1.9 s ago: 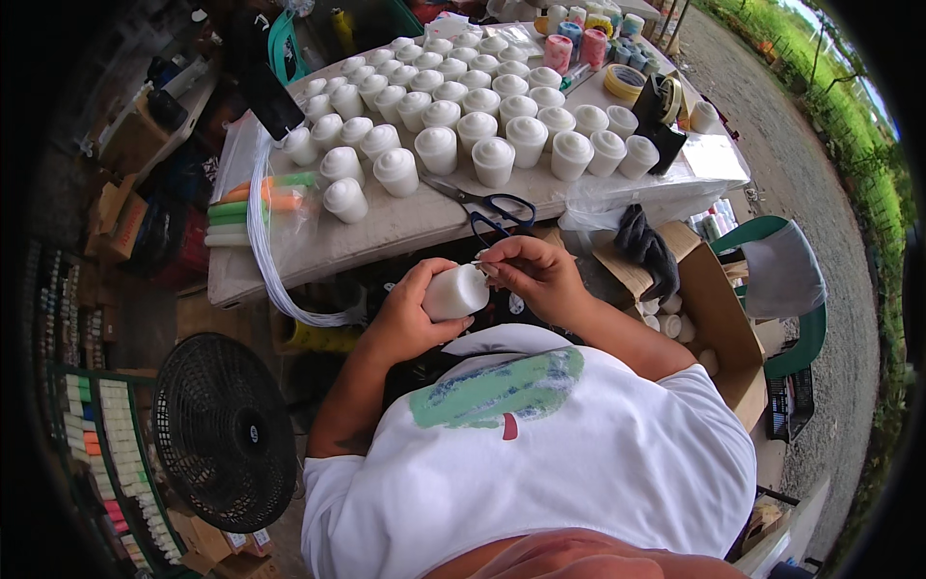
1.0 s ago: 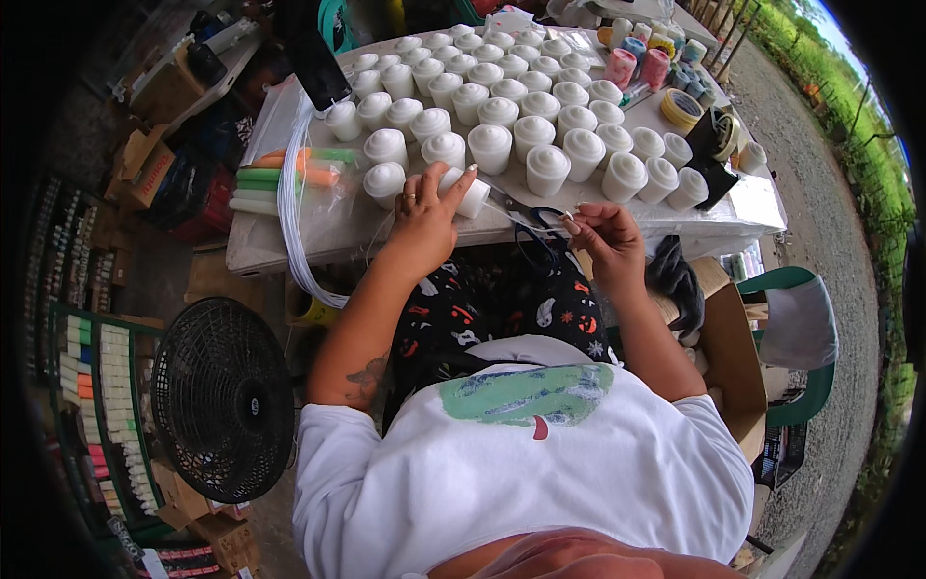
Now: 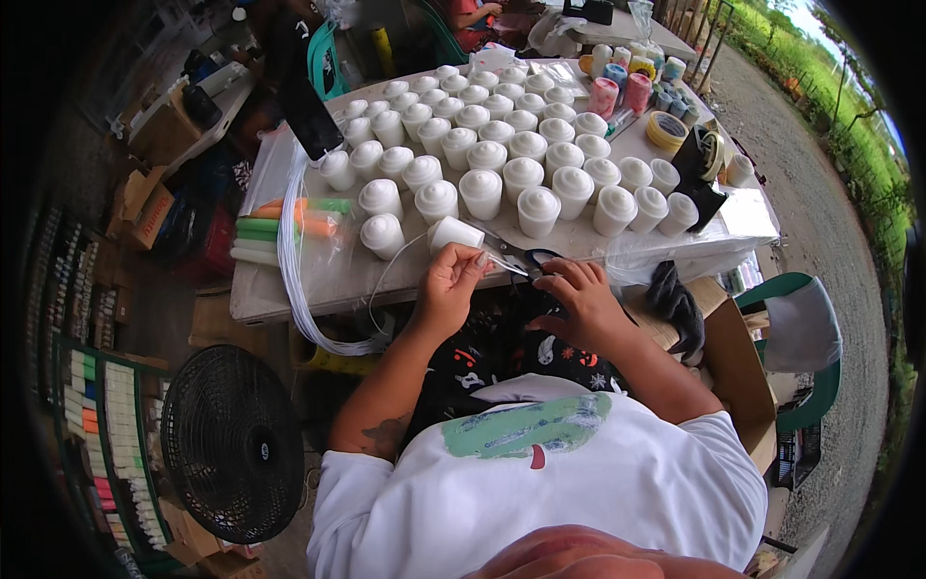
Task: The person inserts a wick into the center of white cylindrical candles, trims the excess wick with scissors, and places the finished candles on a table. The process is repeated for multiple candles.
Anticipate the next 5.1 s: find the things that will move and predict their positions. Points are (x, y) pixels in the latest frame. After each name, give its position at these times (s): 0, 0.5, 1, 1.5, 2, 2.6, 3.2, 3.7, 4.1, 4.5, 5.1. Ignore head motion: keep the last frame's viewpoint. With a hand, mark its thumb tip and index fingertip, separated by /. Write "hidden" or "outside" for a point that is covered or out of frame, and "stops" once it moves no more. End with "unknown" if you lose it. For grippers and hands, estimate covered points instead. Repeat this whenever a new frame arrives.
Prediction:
scissors with dark blue handles: (518, 256) (567, 263) (730, 197) (716, 207) (719, 215) stops
left hand: (481, 260)/(483, 259) (462, 259)/(469, 257) (471, 262)/(476, 260) (473, 264)/(476, 261) (487, 267)/(495, 264) (493, 267)/(500, 272) (528, 268)/(530, 259) (521, 262)/(516, 257) (519, 266)/(516, 259) (518, 267)/(513, 260) (509, 251)/(509, 248)
right hand: (537, 320)/(538, 283) (608, 304)/(611, 293) (722, 246)/(731, 246) (714, 228)/(719, 228) (716, 225)/(719, 212) (515, 279)/(508, 264) (552, 258)/(551, 246) (533, 272)/(527, 273) (535, 268)/(532, 265) (542, 262)/(538, 258) (522, 263)/(516, 266)

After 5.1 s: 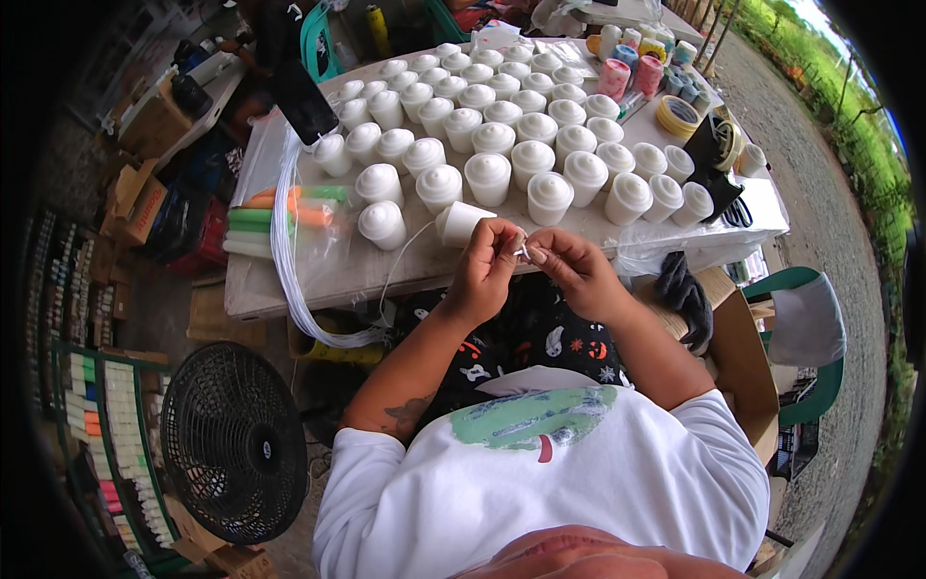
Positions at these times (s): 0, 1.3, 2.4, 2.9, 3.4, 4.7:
white cylindrical candle: (464, 223) (464, 223) (464, 223) (464, 223) (496, 261) (532, 309)
long white wick string: (398, 256) (398, 255) (396, 259) (426, 216) (415, 281) hidden
left hand: (519, 242)/(518, 238) (529, 246)/(516, 251) (522, 272)/(513, 256) (427, 233)/(427, 216) (376, 307)/(374, 305) (544, 344)/(533, 275)
right hand: (534, 254)/(526, 257) (537, 262)/(537, 256) (551, 279)/(549, 271) (497, 263)/(506, 220) (504, 293)/(498, 232) (579, 325)/(591, 254)

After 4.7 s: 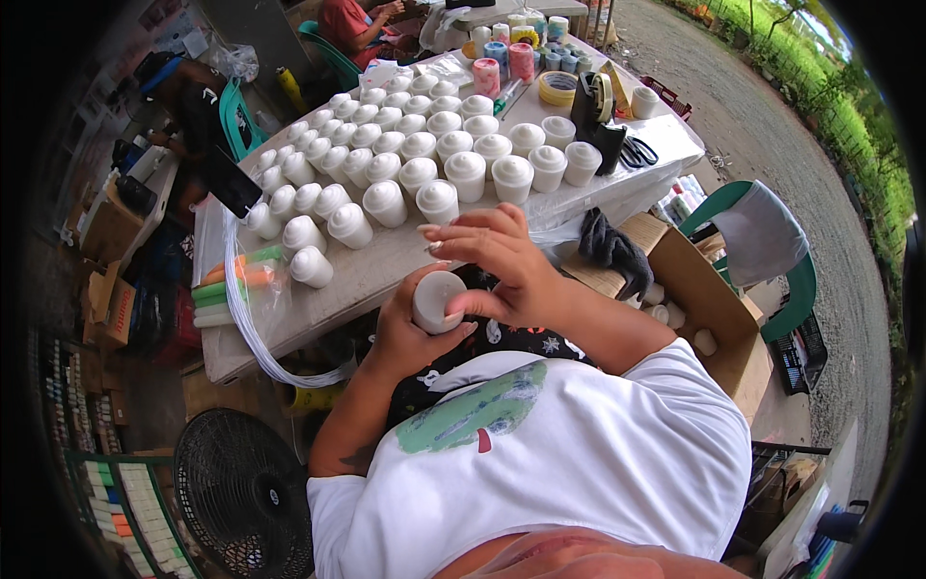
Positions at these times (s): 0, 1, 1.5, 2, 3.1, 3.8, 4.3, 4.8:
white cylindrical candle: (438, 301) (417, 283) (417, 273) (396, 282) (364, 268) (406, 227) stops
long white wick string: hidden hidden hidden hidden (334, 230) (380, 226) (376, 224) (366, 218)
scissors with dark blue handles: (632, 148) (644, 156) (583, 164) (579, 195) (558, 196) (456, 280) (427, 250) (460, 238)
left hand: (466, 330)/(434, 272) (448, 301)/(418, 260) (429, 289)/(408, 253) (416, 295)/(388, 261) (364, 286)/(356, 246) (373, 252)/(370, 250) (365, 241)/(361, 239) (362, 239)/(358, 239)
right hand: (465, 299)/(453, 235) (650, 163)/(656, 160) (558, 216)/(549, 186) (482, 267)/(476, 227) (530, 262)/(522, 229) (477, 295)/(465, 317) (441, 250)/(434, 292) (460, 253)/(463, 274)

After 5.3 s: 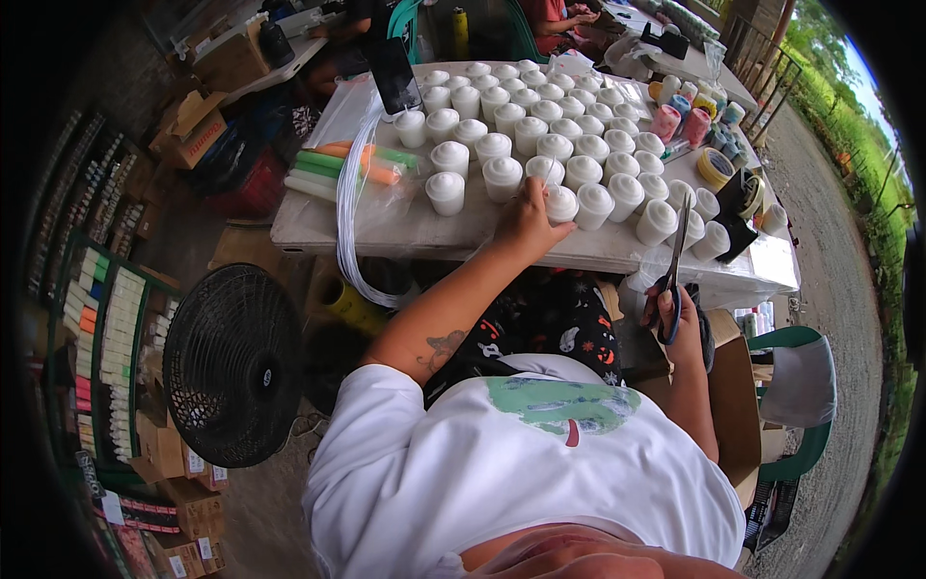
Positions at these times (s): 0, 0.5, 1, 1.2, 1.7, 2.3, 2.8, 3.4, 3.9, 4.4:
white cylindrical candle: (558, 206) (371, 127) (383, 127) stops
long white wick string: (547, 174) (391, 223) (397, 233) (384, 219) (458, 351) (454, 351) (452, 381) (439, 419) (501, 252) (576, 293)
scissors with dark blue handles: (674, 268) (676, 260) (662, 281) (709, 265) (752, 257) (745, 261) (748, 262) stops
left hand: (571, 229)/(543, 187) (390, 133)/(361, 111) (397, 133)/(372, 111) (383, 111)/(362, 97) outside outside outside (237, 574)/outside (408, 204)/(430, 193) (524, 254)/(541, 248)
right hand: (663, 291)/(649, 291) (660, 288)/(651, 283) (647, 305)/(649, 295) (705, 276)/(708, 266) (750, 268)/(763, 270) (758, 261)/(768, 261) (755, 237)/(765, 229) (533, 358)/(505, 337) (608, 321)/(610, 320) (608, 311)/(614, 273)

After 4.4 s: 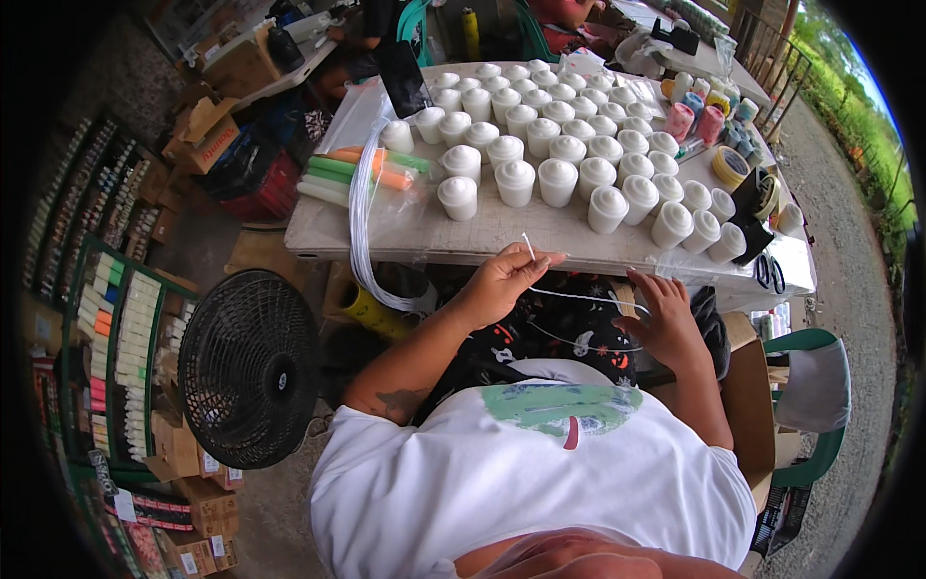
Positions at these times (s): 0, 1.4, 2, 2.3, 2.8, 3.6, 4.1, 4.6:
white cylindrical candle: (514, 182) (526, 188) (525, 241) (528, 242) (504, 196) (511, 203) stops
long white wick string: (590, 298) (637, 257) (580, 275) (575, 275) (618, 249) (609, 259) (602, 271) (606, 280)
left hand: (537, 259)/(555, 252) (534, 183)/(505, 156) (489, 217)/(520, 218) (491, 220)/(519, 215) (515, 209)/(500, 162) (524, 219)/(516, 177) (562, 262)/(562, 246) (522, 249)/(523, 239)
right hand: (623, 316)/(629, 277) (657, 275)/(658, 265) (602, 298)/(606, 286) (594, 298)/(599, 287) (640, 272)/(642, 263) (630, 284)/(635, 270) (626, 287)/(631, 279) (633, 292)/(638, 287)

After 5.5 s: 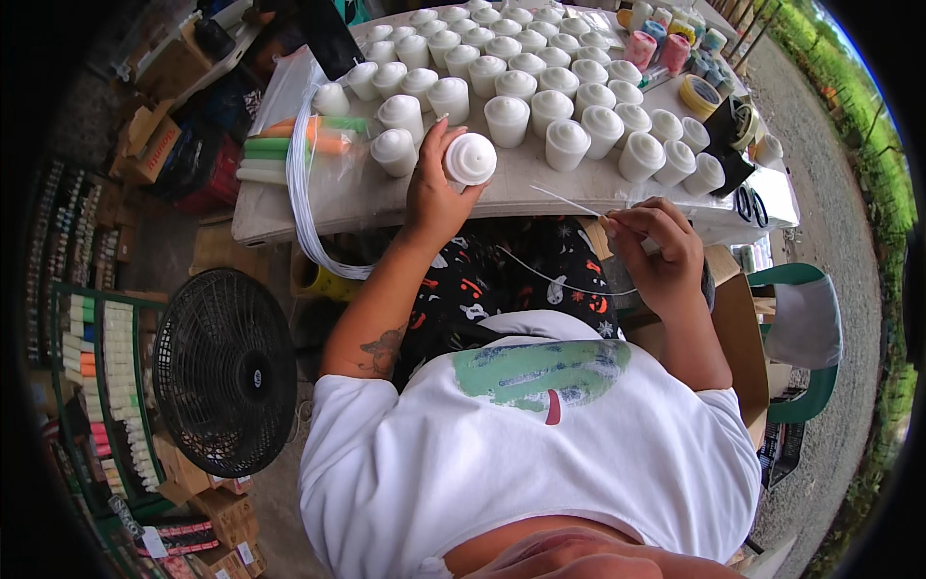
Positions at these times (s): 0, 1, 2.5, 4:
white cylindrical candle: (469, 161) (516, 208) (481, 191) (481, 153)
long white wick string: (579, 206) (552, 221) (535, 174) (407, 176)
left hand: (486, 179)/(444, 119) (502, 219)/(513, 166) (464, 177)/(481, 141) (548, 219)/(544, 209)
right hand: (607, 227)/(614, 219) (555, 236)/(558, 209) (550, 290)/(548, 286) (560, 235)/(550, 227)

